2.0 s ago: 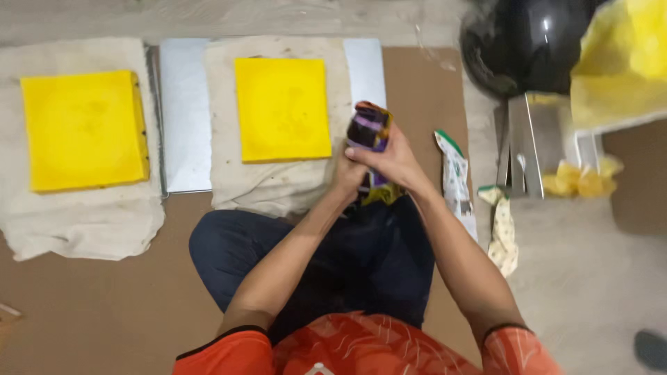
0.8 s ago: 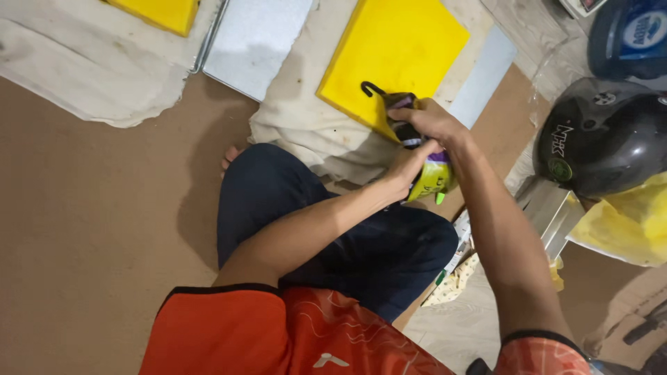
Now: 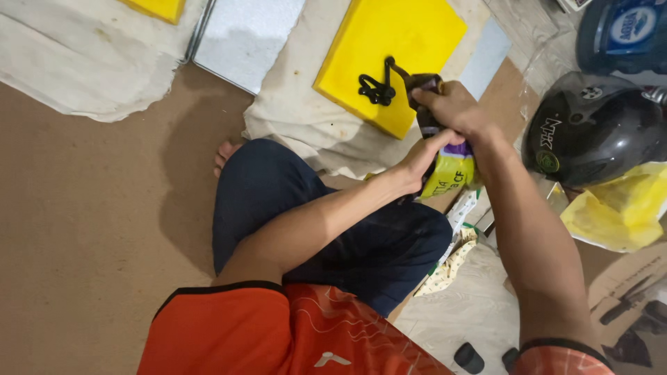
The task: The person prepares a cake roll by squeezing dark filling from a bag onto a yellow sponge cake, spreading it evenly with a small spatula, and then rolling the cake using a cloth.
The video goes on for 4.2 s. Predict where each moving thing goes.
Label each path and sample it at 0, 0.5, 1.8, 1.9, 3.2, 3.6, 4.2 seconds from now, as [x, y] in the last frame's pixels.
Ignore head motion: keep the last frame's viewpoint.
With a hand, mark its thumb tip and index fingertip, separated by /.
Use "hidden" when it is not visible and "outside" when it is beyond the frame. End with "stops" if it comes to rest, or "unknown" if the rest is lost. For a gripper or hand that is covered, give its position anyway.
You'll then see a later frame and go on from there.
purple and green filling bag: [443, 148] [447, 152] [449, 162] [467, 165] [524, 204] [519, 196] [519, 196]
small spatula with green handle: [443, 175] [443, 175] [443, 175] [443, 175] [443, 175] [443, 175] [471, 152]
left hand: [468, 141]/[462, 147] [466, 147]/[462, 153] [478, 172]/[470, 175] [491, 190]/[473, 183] [450, 173]/[455, 145] [367, 135]/[373, 108] [347, 72]/[345, 51]
right hand: [406, 97]/[421, 114] [411, 100]/[428, 124] [439, 105]/[437, 112] [495, 121]/[489, 107] [515, 202]/[528, 218] [495, 190]/[501, 188] [466, 164]/[461, 160]

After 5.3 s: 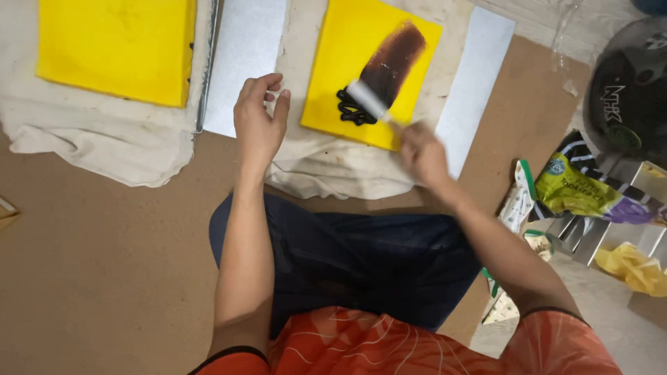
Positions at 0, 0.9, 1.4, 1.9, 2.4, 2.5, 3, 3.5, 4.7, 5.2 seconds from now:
small spatula with green handle: [393, 123] [454, 53] [445, 76] [417, 106] [412, 150] [412, 123] [354, 136] [367, 128] [404, 61] [430, 63]
right hand: [402, 145]/[398, 138] [460, 70]/[454, 48] [447, 101]/[441, 78] [427, 111]/[422, 103] [427, 154]/[414, 146] [430, 128]/[419, 116] [367, 148]/[360, 133] [380, 138]/[371, 124] [418, 80]/[404, 61] [437, 82]/[438, 59]

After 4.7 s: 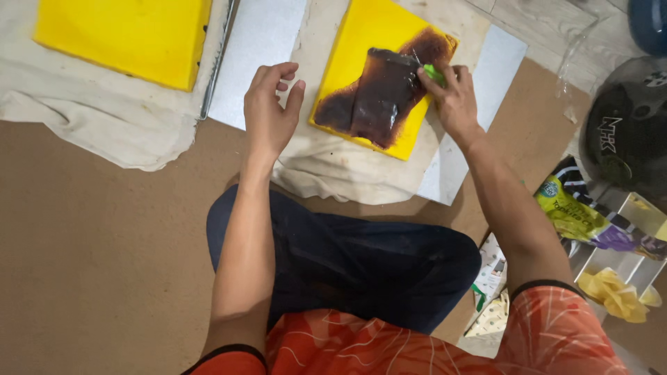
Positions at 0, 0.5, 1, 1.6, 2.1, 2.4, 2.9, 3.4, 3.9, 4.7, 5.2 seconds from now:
small spatula with green handle: [422, 68] [448, 73] [399, 119] [334, 135] [393, 128] [420, 85] [410, 123] [426, 119] [422, 110] [451, 84] [441, 126]
right hand: [432, 89]/[421, 68] [452, 93]/[455, 70] [403, 132]/[403, 117] [343, 151]/[339, 132] [398, 142]/[390, 124] [430, 103]/[417, 86] [416, 149]/[408, 139] [419, 140]/[426, 120] [426, 130]/[420, 104] [468, 96]/[456, 81] [462, 127]/[438, 120]

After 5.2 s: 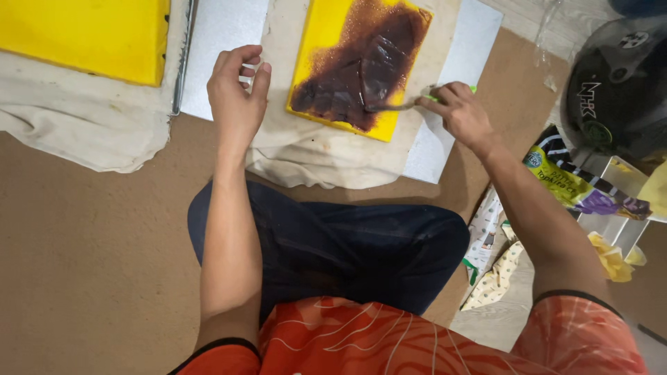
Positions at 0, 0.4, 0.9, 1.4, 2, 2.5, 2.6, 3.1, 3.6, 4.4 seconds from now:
small spatula with green handle: [419, 103] [430, 130] [402, 113] [423, 120] [423, 91] [431, 147] [425, 140] [381, 143] [370, 151] [410, 106]
right hand: [440, 103]/[416, 98] [455, 129]/[426, 126] [423, 121]/[395, 111] [436, 129]/[422, 114] [432, 99]/[423, 86] [440, 154]/[427, 145] [435, 149]/[424, 134] [383, 165]/[384, 138] [373, 177]/[373, 150] [417, 126]/[411, 99]

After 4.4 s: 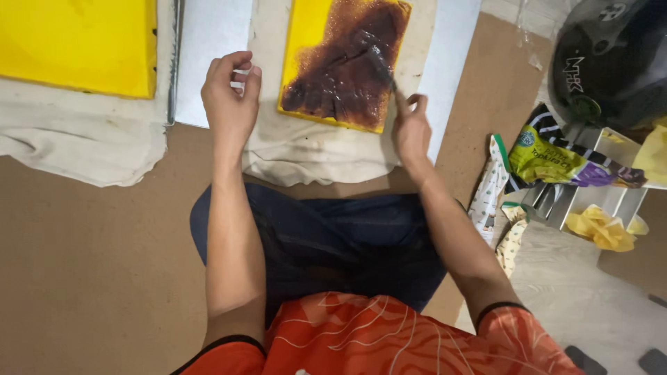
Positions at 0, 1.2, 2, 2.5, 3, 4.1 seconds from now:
small spatula with green handle: [398, 96] [404, 7] [362, 90] [301, 124] [330, 136] [367, 112]
left hand: [254, 69]/[252, 57] [247, 63]/[244, 49] [245, 71]/[238, 55] stops
right hand: [407, 115]/[398, 89] [407, 17]/[398, 4] [369, 105]/[368, 89] [310, 138]/[307, 122] [338, 151]/[335, 134] [374, 123]/[371, 108]

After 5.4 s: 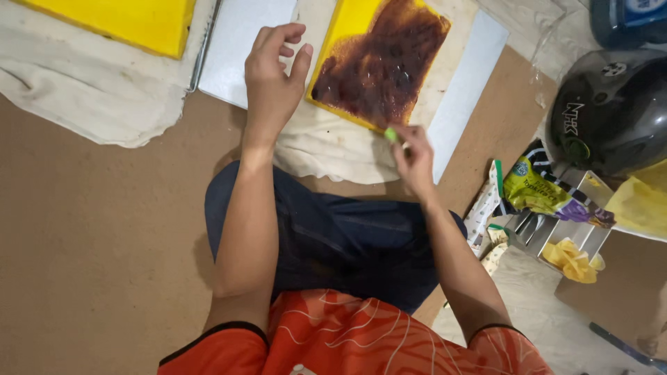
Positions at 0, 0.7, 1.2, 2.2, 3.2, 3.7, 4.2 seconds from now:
purple and green filling bag: [545, 195] [545, 195] [545, 195] [545, 195] [544, 193] [597, 208] [587, 223]
small spatula with green handle: [387, 129] [344, 89] [367, 140] [463, 135] [458, 130] stops
left hand: [307, 48]/[304, 31] [307, 48]/[306, 33] [309, 49]/[309, 34] [311, 60]/[308, 46] [341, 76]/[338, 64] [451, 145]/[460, 124] [572, 257]/[601, 200]
right hand: [393, 141]/[389, 127] [348, 102]/[349, 85] [372, 158]/[368, 138] [461, 147]/[465, 143] [610, 203]/[602, 216] outside unknown

